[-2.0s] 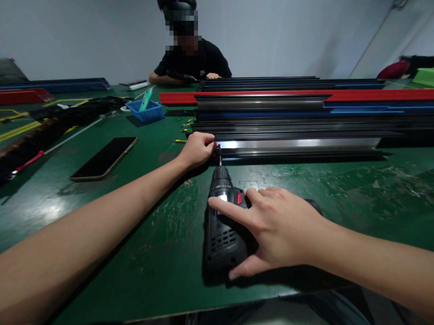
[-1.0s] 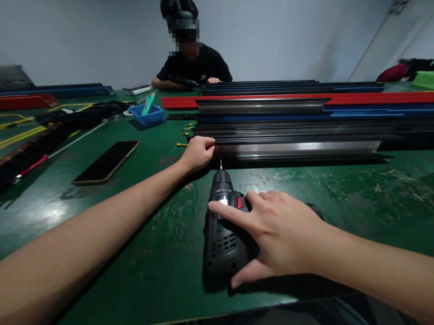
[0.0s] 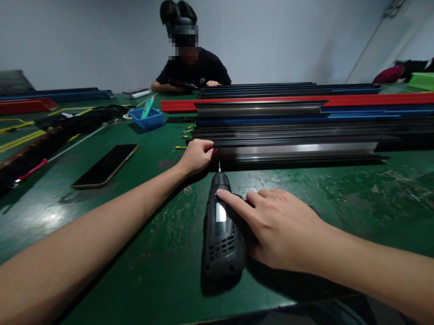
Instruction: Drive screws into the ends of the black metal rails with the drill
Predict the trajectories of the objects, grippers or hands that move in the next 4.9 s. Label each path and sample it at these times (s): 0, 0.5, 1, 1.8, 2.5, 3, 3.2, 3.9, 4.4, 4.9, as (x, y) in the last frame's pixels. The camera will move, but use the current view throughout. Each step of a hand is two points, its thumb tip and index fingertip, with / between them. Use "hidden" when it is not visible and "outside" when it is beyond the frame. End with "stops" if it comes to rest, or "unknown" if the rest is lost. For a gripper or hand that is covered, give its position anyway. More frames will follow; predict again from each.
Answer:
right hand: (247, 237)/(218, 192) (246, 235)/(251, 217) stops

